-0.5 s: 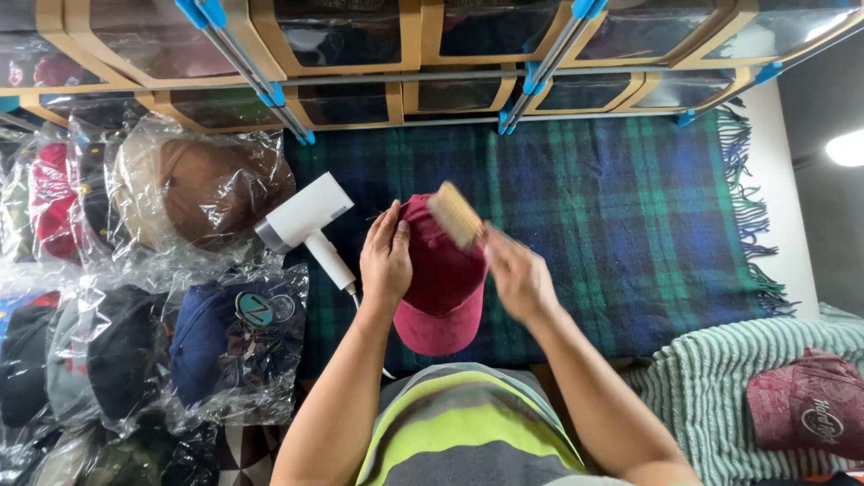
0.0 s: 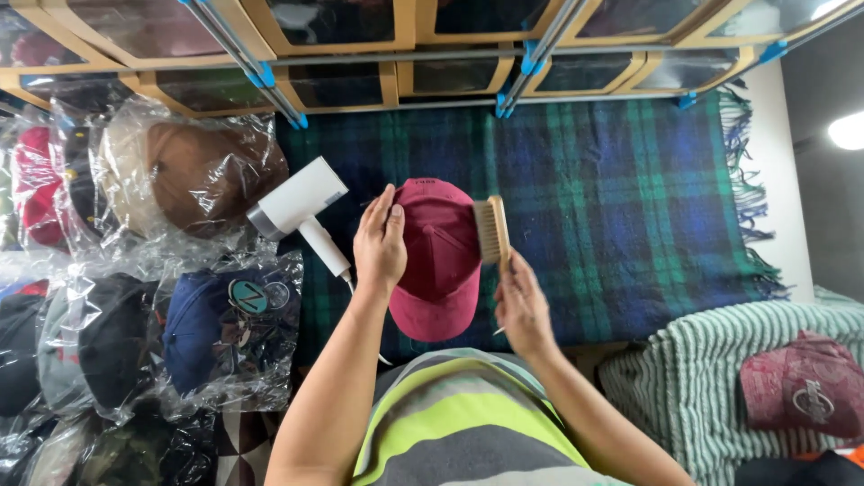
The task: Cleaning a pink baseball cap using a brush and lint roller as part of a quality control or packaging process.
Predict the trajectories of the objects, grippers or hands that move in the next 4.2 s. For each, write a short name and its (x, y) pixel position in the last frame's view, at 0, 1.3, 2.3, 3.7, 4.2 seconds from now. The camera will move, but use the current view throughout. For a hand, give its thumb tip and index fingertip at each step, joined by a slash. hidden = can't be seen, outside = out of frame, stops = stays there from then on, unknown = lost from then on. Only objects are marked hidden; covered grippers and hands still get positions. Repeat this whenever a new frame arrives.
pink baseball cap: (436, 258) (435, 259) (433, 260) (419, 261) (421, 261)
wooden bristle brush: (495, 235) (496, 258) (450, 240) (374, 177) (421, 169)
left hand: (397, 206)/(391, 186) (390, 205)/(388, 187) (392, 205)/(389, 188) (367, 199)/(359, 201) (411, 168)/(401, 180)
right hand: (508, 274)/(509, 252) (509, 278)/(507, 269) (476, 273)/(477, 259) (424, 265)/(422, 247) (423, 260)/(421, 244)

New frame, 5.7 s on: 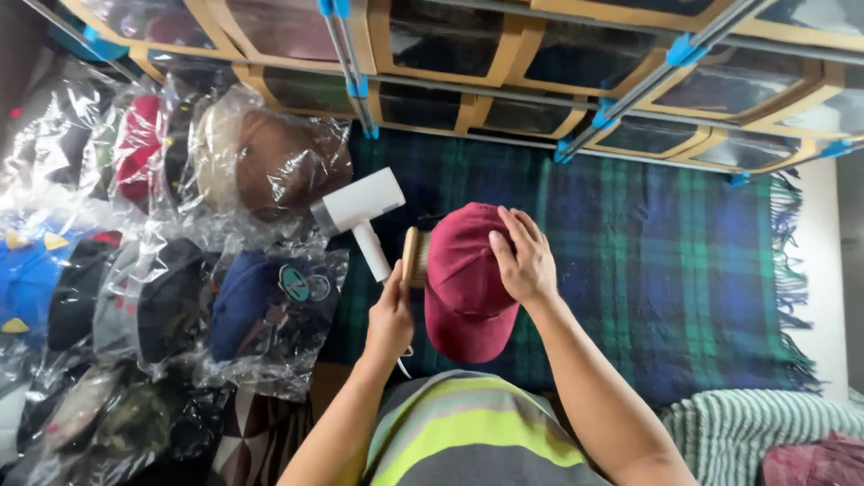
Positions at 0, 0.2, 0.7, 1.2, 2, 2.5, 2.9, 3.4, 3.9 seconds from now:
wooden bristle brush: (413, 262) (402, 261) (441, 240) (469, 197) (460, 177) (406, 296) (405, 297) (409, 296) (434, 249)
left hand: (407, 285)/(401, 259) (397, 286)/(390, 266) (422, 263)/(423, 234) (447, 204)/(453, 209) (441, 195)/(441, 170) (437, 312)/(421, 308) (432, 324)/(423, 318) (430, 318)/(423, 316) (418, 270)/(413, 247)
right hand: (496, 234)/(502, 211) (494, 236)/(502, 209) (499, 232)/(507, 209) (523, 219)/(512, 212) (511, 227)/(517, 216) (497, 268)/(530, 230) (518, 315)/(518, 298) (506, 315)/(510, 302) (505, 310)/(510, 295)

